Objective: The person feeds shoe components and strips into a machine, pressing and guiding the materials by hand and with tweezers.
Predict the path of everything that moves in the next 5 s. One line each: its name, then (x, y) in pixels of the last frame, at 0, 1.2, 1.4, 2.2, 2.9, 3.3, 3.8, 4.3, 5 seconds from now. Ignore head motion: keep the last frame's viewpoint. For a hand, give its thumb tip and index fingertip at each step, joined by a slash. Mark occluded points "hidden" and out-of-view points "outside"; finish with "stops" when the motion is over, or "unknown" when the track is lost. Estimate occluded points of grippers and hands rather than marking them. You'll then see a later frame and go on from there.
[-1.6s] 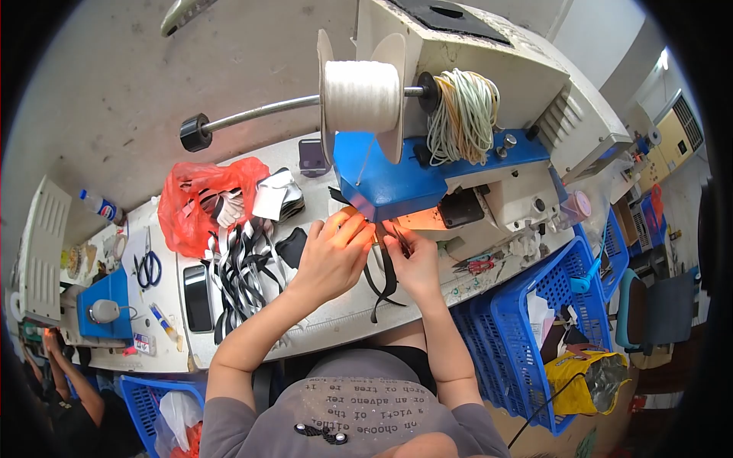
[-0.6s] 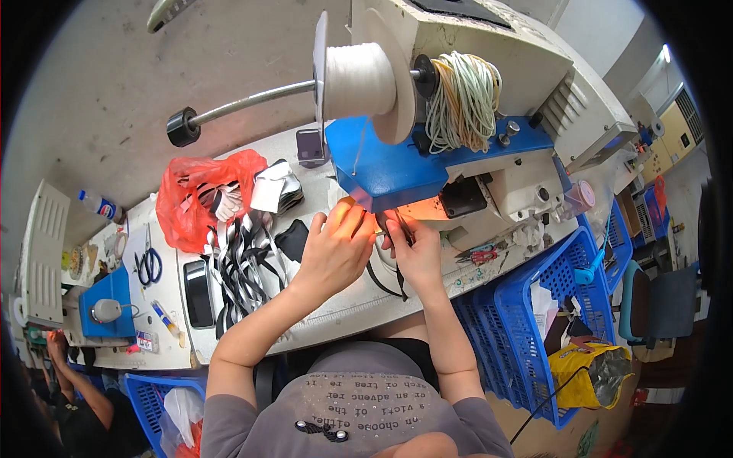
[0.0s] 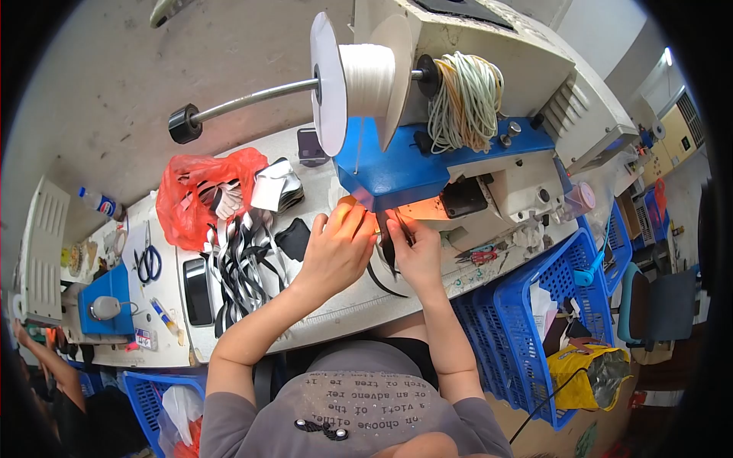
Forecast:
black fabric strip: (381, 220) (376, 218) (376, 218) (362, 215) (348, 213) (342, 244) (259, 248) hidden hidden
small dark metal tweezers: (405, 231) (405, 235) (404, 237) (376, 245) (379, 226) (386, 228) (413, 285) (398, 287) (387, 287)
left hand: (370, 241)/(371, 217) (359, 239)/(368, 217) (364, 233)/(366, 218) (353, 182)/(361, 174) (329, 210)/(324, 208) (318, 238)/(315, 237) (252, 246)/(250, 231) (443, 446)/outside (440, 447)/outside
right hand: (389, 222)/(387, 213) (389, 226)/(385, 211) (387, 225)/(387, 211) (379, 242)/(374, 214) (389, 244)/(397, 227) (387, 238)/(398, 230) (404, 282)/(397, 274) (394, 291)/(385, 278) (380, 288)/(376, 280)

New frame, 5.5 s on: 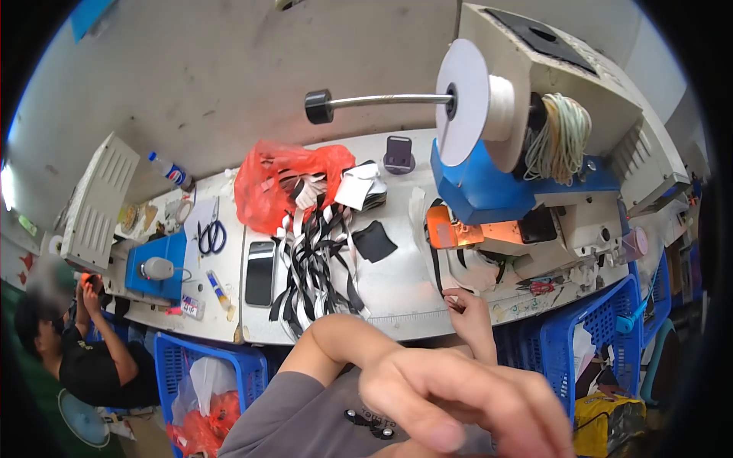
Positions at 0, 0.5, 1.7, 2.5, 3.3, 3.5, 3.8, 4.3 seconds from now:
white fabric strip: (444, 269) (444, 269) (430, 272) (465, 250) (461, 255) (462, 249) (464, 238) (471, 237)
small dark metal tweezers: (454, 302) (455, 302) (448, 285) (485, 261) (473, 250) (474, 247) (475, 247) (492, 251)
left hand: (468, 440)/outside (504, 457)/(567, 454) (425, 267)/(431, 268) (452, 279)/(460, 259) (442, 259)/(460, 229) (441, 257)/(461, 227) (439, 259)/(457, 231) (447, 257)/(454, 228)
right hand: (449, 308)/(445, 292) (448, 308)/(445, 293) (438, 284)/(438, 276) (464, 259)/(472, 246) (472, 247)/(469, 227) (469, 247)/(468, 227) (472, 245)/(472, 230) (495, 255)/(491, 240)

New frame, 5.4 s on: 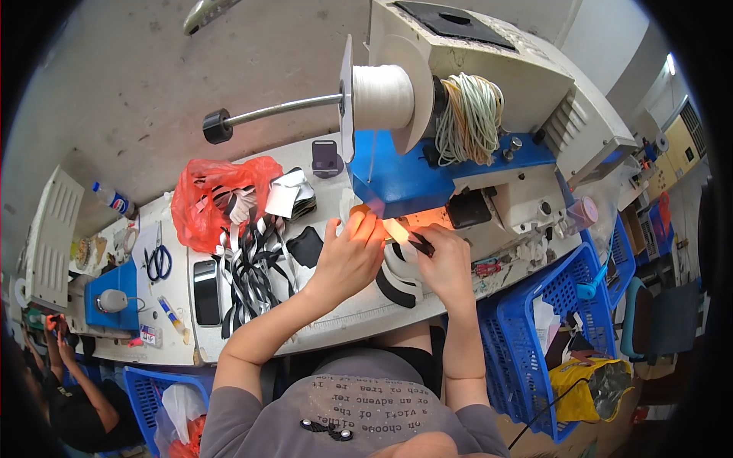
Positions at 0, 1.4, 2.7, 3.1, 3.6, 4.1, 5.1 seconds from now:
white fabric strip: (395, 230) (375, 222) (391, 264) (391, 240) (387, 253) (386, 242) (389, 237)
small dark metal tweezers: (420, 244) (390, 250) (411, 275) (418, 243) (397, 240) (405, 239) (411, 242)
left hand: (379, 246)/(379, 228) (365, 227)/(365, 220) (377, 269)/(380, 264) (380, 271)/(388, 243) (376, 262)/(380, 235) (371, 255)/(378, 230) (377, 253)/(379, 231)
right hand: (420, 244)/(414, 232) (394, 249)/(385, 226) (383, 273)/(385, 266) (397, 241)/(400, 237) (393, 239)/(391, 224) (390, 232)/(394, 221) (394, 231)/(396, 221)

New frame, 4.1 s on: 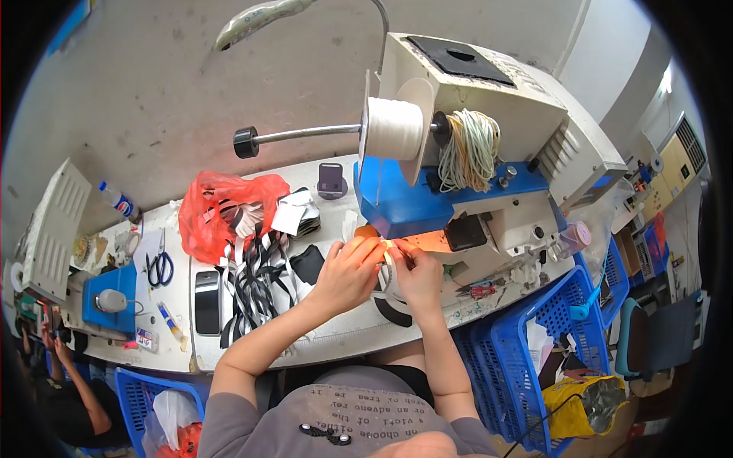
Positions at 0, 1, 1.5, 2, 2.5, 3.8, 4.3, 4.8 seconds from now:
white fabric strip: (388, 261) (390, 256) (392, 254) (393, 249) (394, 246) (389, 245) (355, 226) (359, 235)
small dark metal tweezers: (405, 259) (411, 262) (412, 263) (413, 263) (415, 262) (411, 263) (390, 272) (392, 269)
left hand: (374, 273)/(381, 250) (380, 271)/(382, 250) (383, 267)/(383, 249) (383, 270)/(385, 245) (386, 270)/(386, 245) (372, 266)/(379, 248) (367, 234)/(374, 218) (367, 212)/(374, 202)
right hand: (392, 252)/(396, 242) (396, 252)/(398, 242) (397, 252)/(398, 241) (398, 253)/(397, 243) (400, 250)/(398, 242) (398, 255)/(397, 241) (389, 263)/(386, 246) (385, 267)/(387, 246)

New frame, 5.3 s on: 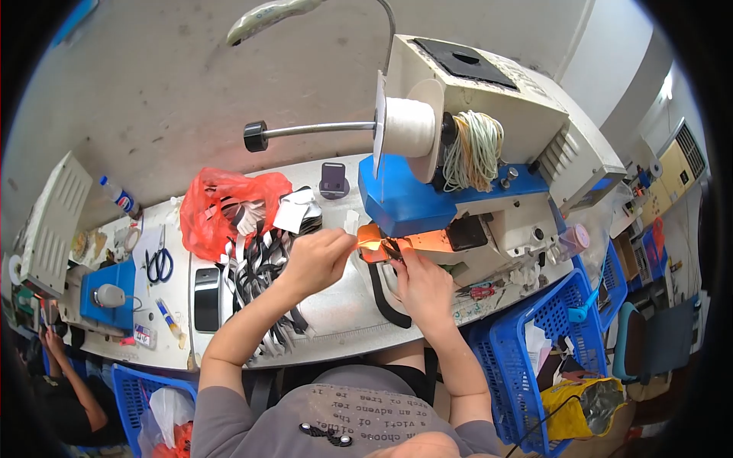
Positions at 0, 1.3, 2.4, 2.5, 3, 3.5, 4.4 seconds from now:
black fabric strip: (381, 301) (353, 294) (388, 250) (390, 250) (395, 246) (403, 245) (405, 246)
small dark metal tweezers: (392, 251) hidden (402, 259) (403, 257) (413, 258) (427, 261) (415, 261)
left hand: (352, 248)/(350, 244) (357, 276)/(365, 282) (381, 271)/(386, 248) (382, 269)/(387, 245) stops
right hand: (396, 263)/(405, 249) (370, 319)/(372, 315) (399, 257)/(398, 245) (400, 253)/(398, 243) (408, 261)/(408, 249) (429, 265)/(421, 250) (416, 262)/(411, 249)

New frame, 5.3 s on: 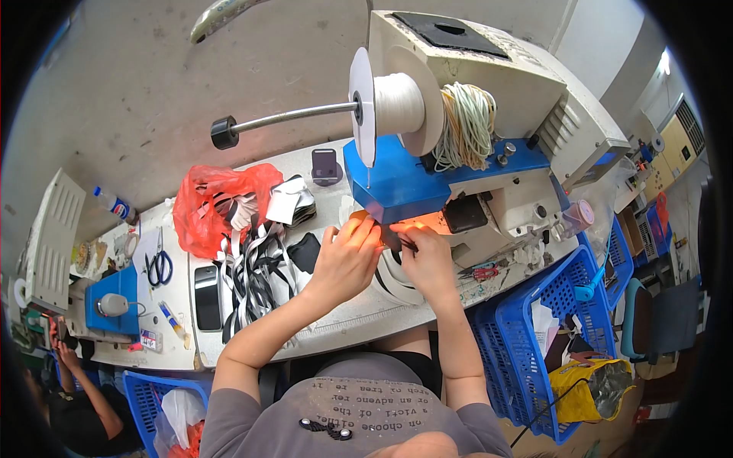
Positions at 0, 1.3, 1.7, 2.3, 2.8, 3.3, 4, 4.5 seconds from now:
black fabric strip: (391, 237) (374, 241) (390, 256) (394, 267) (386, 263) (387, 260) stops
small dark metal tweezers: (408, 244) (386, 239) (413, 288) (410, 254) stops
left hand: (376, 252)/(378, 230) (361, 255)/(362, 249) (379, 280)/(387, 260) (377, 272)/(383, 242) (370, 260)/(377, 229) (372, 261)/(376, 231) (376, 255)/(376, 233) (377, 255)/(377, 233)
right hand: (402, 243)/(395, 230) (391, 249)/(396, 235) (382, 280)/(384, 269) (397, 245)/(398, 236) (391, 234)/(391, 227) stops

